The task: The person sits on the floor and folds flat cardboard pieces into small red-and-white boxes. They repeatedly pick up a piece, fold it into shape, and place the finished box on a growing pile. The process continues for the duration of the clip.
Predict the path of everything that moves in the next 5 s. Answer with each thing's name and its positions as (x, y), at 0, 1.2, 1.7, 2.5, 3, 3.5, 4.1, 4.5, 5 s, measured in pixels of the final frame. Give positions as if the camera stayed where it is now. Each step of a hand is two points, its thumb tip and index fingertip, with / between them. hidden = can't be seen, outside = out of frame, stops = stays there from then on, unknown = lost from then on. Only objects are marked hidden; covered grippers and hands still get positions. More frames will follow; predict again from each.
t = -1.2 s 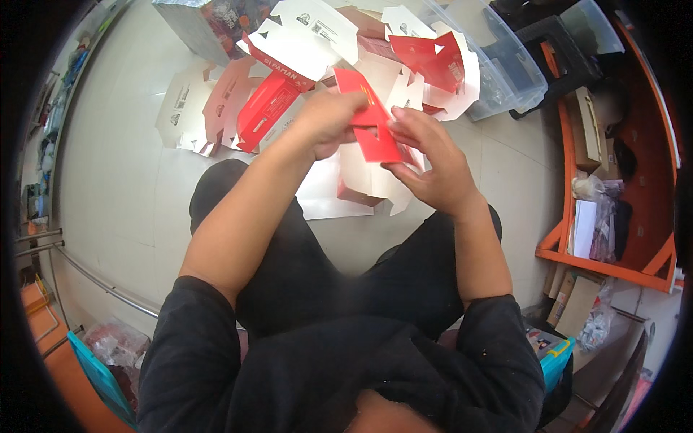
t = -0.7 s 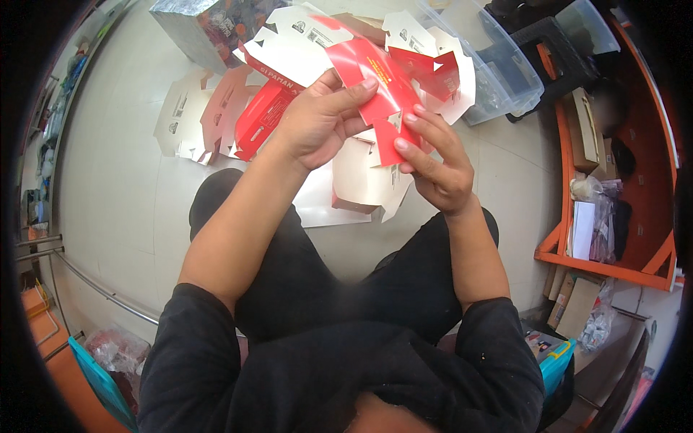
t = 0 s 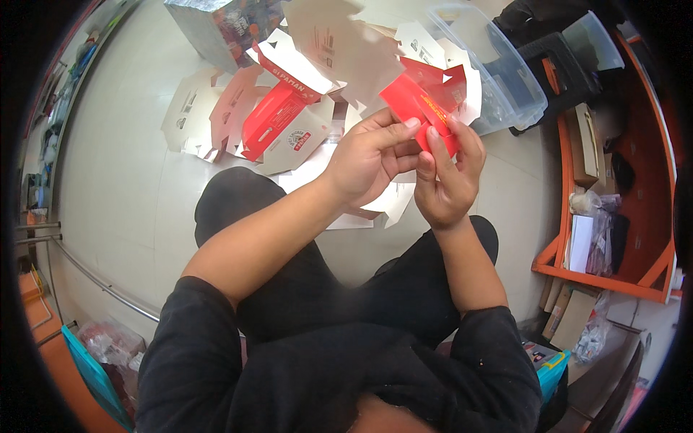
red-and-white cardboard box: (384, 81) (408, 118) (386, 109) (386, 109) (386, 109) (386, 109) (386, 109) (386, 109) hidden
red-and-white cardboard box: (341, 211) (341, 211) (317, 193) (332, 163) (369, 128) (425, 107) (430, 99) (391, 126) (376, 87)
left hand: (408, 117)/(427, 109) (387, 123)/(413, 88) (350, 81)/(334, 39) (297, 54)/(289, 37) (298, 37)/(314, 40) (365, 109)/(370, 98) (363, 123)/(351, 103) (355, 72)/(362, 87) (360, 74)/(381, 77)
right hand: (411, 155)/(426, 128) (408, 149)/(416, 124) (331, 232)/(329, 225) (380, 159)/(376, 148) (437, 145)/(425, 129) (483, 119)/(491, 108) (485, 120)/(486, 115) (415, 144)/(411, 128) (407, 149)/(401, 128)

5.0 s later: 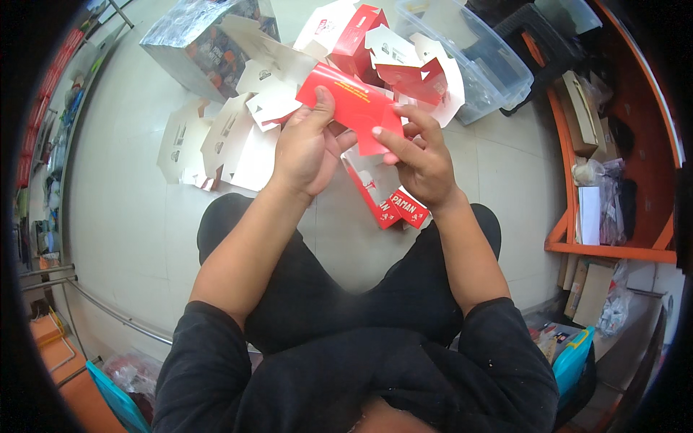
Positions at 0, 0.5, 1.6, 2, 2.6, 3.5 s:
red-and-white cardboard box: (334, 100) (333, 99) (335, 90) (366, 118) (386, 127) (390, 136)
left hand: (324, 87)/(349, 85) (321, 87)/(355, 81) (368, 117)/(377, 113) (351, 164)/(359, 135) (359, 139)/(363, 94) (357, 142)/(374, 86)
right hand: (388, 151)/(375, 132) (385, 148)/(381, 126) (377, 143)/(382, 117) (411, 108)/(403, 91) (391, 134)/(404, 120) (389, 142)/(393, 129)

